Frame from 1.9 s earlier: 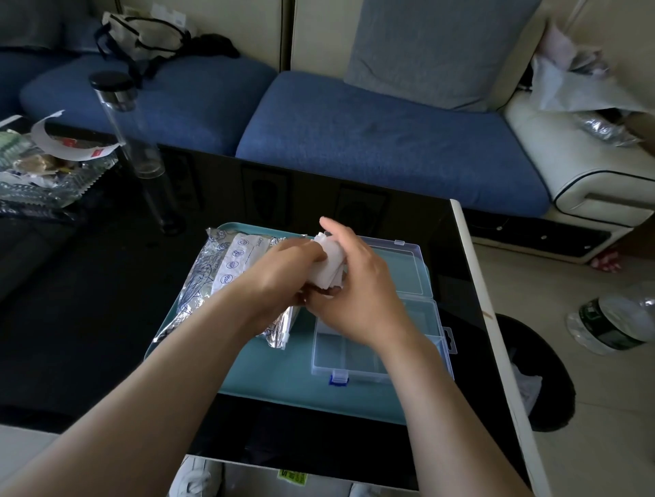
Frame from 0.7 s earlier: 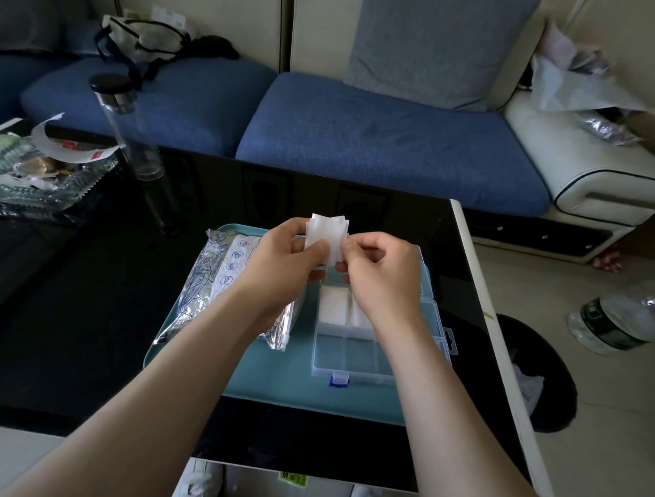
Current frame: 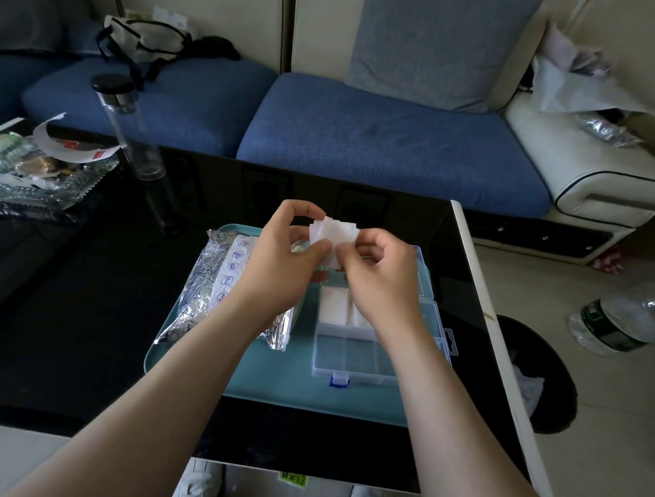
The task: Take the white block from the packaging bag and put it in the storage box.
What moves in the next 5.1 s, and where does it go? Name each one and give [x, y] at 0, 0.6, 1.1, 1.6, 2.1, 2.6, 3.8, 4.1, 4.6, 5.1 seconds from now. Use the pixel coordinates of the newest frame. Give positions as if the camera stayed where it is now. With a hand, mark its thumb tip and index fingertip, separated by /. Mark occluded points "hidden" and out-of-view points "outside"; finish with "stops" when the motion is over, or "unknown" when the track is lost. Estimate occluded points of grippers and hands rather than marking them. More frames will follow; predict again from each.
stack of white pads: [333, 241] [341, 236] [345, 234] [343, 234] [339, 241] [338, 243] [351, 244] [350, 247] [347, 244] [336, 248]
left hand: [327, 241]/[323, 217] [327, 233]/[333, 232] [320, 229]/[322, 232] [316, 230]/[326, 235] [324, 232]/[334, 244] [327, 241]/[338, 249] [324, 245]/[336, 261] [331, 245]/[348, 253] [335, 249]/[347, 256] [328, 249]/[337, 261]
right hand: [342, 241]/[344, 236] [359, 234]/[354, 223] [373, 231]/[370, 221] [366, 229]/[360, 220] [363, 234]/[357, 225] [365, 236]/[359, 225] [367, 236]/[358, 223] [371, 239]/[365, 229] [369, 236]/[365, 227] [338, 253]/[360, 210]

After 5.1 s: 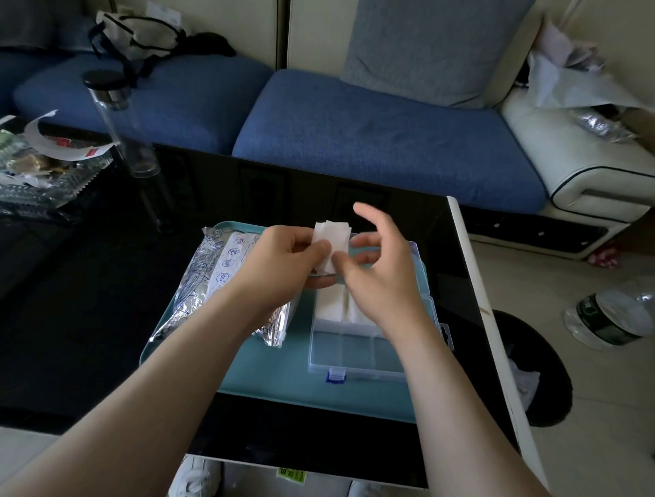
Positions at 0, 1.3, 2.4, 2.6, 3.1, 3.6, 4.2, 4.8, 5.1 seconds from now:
silver foil packaging bag: [221, 277] [221, 277] [221, 277] [221, 277] [221, 277] [221, 277] [236, 274] stops
stack of white pads: [332, 244] [345, 250] [385, 308] [380, 309] [365, 310] [387, 315] stops
stack of white pads: hidden hidden hidden hidden hidden hidden [269, 274] [264, 272] [282, 270]
left hand: [324, 244]/[333, 256] [344, 254]/[348, 255] [365, 328]/[369, 301] [360, 326]/[366, 302] [361, 308]/[362, 289] [292, 272]/[261, 255] [230, 272]/[233, 265] [233, 272]/[239, 250] [229, 267]/[238, 235]
right hand: [333, 249]/[355, 206] [361, 253]/[348, 268] [402, 309]/[408, 290] [398, 313]/[414, 288] [392, 311]/[391, 310] [337, 272]/[322, 253] [276, 286]/[272, 280] [252, 284]/[254, 290] [289, 270]/[292, 249]

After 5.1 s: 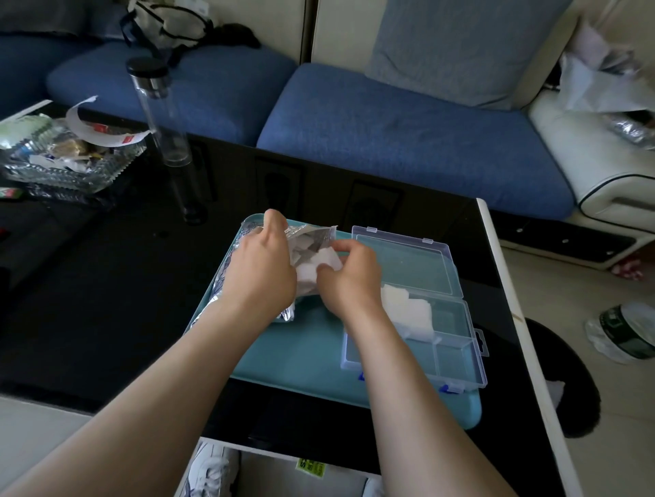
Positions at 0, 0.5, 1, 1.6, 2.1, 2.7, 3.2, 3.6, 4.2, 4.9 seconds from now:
silver foil packaging bag: [271, 268] [257, 269] [268, 272] stops
stack of white pads: [318, 265] [359, 230] [405, 250] [460, 317] [450, 278] [435, 266] [423, 277] [426, 275] [421, 278] [407, 277]
left hand: [271, 260]/[280, 228] [303, 263]/[313, 253] [400, 241]/[419, 253] [438, 308]/[457, 316] [433, 274]/[455, 277] [413, 262]/[432, 278] [410, 286]/[409, 297] [419, 285]/[421, 294] [411, 285]/[409, 301] [408, 284]/[408, 301]
right hand: [325, 266]/[328, 245] [370, 231]/[370, 205] [420, 249]/[423, 227] [495, 312]/[495, 298] [478, 269]/[484, 258] [464, 264]/[482, 231] [446, 269]/[463, 224] [444, 267]/[458, 229] [454, 260]/[455, 253] [428, 276]/[428, 266]

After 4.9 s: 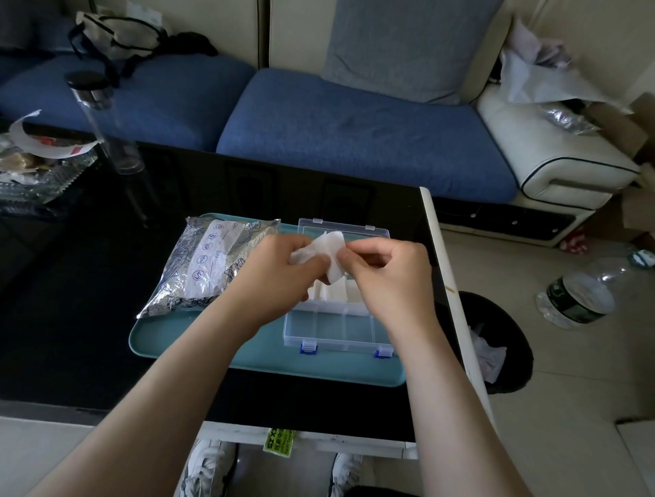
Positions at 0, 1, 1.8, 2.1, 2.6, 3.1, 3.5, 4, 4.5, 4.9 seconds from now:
stack of white pads: [324, 254] [327, 254] [347, 245] [338, 246] [330, 248] [336, 244] [331, 258] [334, 264] [367, 278] [356, 286]
left hand: [323, 260]/[324, 274] [320, 260]/[329, 274] [308, 260]/[329, 243] [328, 259]/[338, 241] [324, 247]/[343, 240] [314, 245]/[334, 237] [308, 268]/[337, 254] [316, 264]/[323, 245] [296, 298]/[333, 282] [314, 297]/[338, 286]
right hand: [344, 252]/[344, 244] [348, 248]/[344, 238] [380, 247]/[374, 233] [351, 249]/[345, 229] [340, 249]/[349, 228] [380, 232]/[379, 224] [350, 242]/[349, 232] [343, 260]/[342, 253] [383, 275]/[377, 268] [369, 287]/[375, 273]

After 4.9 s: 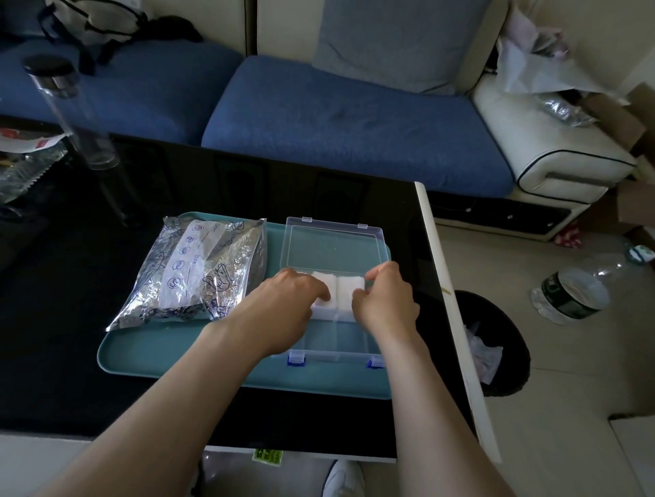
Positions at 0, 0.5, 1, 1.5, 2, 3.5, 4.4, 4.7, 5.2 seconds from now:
silver foil packaging bag: [196, 270] [196, 270] [196, 270] [186, 273] [199, 265] [205, 256] [187, 266] [196, 264] [196, 264]
stack of white pads: [348, 290] [330, 292] [350, 295] stops
bunch of white pads: hidden hidden hidden hidden [229, 265] [269, 250] [297, 219] [322, 211] [306, 227]
left hand: [302, 304]/[328, 291] [299, 286]/[320, 274] [237, 249]/[214, 262] [230, 251]/[204, 262] [176, 263]/[176, 265] [256, 270]/[241, 249] [263, 257]/[263, 255] [308, 222]/[312, 237] [302, 219]/[308, 227]
right hand: [361, 292]/[367, 277] [355, 299]/[347, 289] [278, 275]/[263, 259] [262, 278]/[245, 241] [218, 278]/[230, 275] [277, 252]/[291, 238] [297, 231]/[333, 196] [315, 225]/[338, 204] [355, 231]/[340, 221]

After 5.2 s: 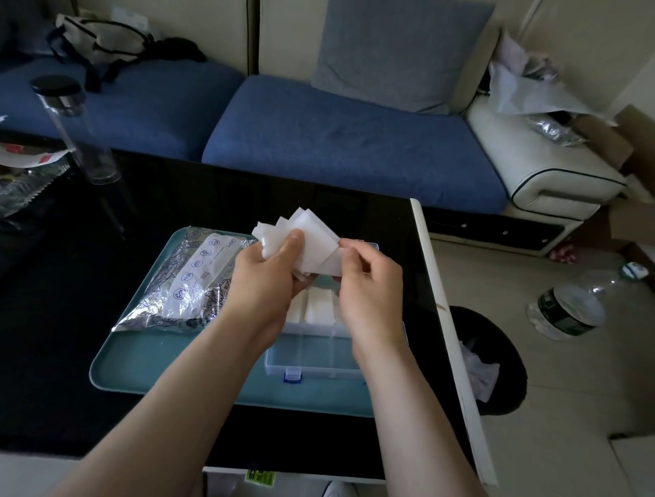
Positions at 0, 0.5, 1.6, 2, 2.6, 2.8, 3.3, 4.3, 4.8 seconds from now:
bunch of white pads: [302, 244] [310, 251] [313, 254] [313, 261] [319, 261] [317, 259] [309, 256] [318, 254] [315, 262]
left hand: [298, 236]/[304, 244] [303, 253]/[309, 252] [306, 258]/[311, 254] [304, 271]/[320, 260] [304, 274]/[315, 268] [298, 270]/[309, 262] [299, 266]/[318, 259] [298, 252]/[309, 257] [301, 257]/[314, 263]
right hand: [350, 248]/[336, 238] [364, 244]/[365, 235] [360, 235]/[351, 226] [341, 243]/[331, 236] [352, 243]/[352, 232] [353, 242]/[351, 231] [318, 259]/[326, 244] [346, 252]/[342, 235] [327, 263]/[328, 248]

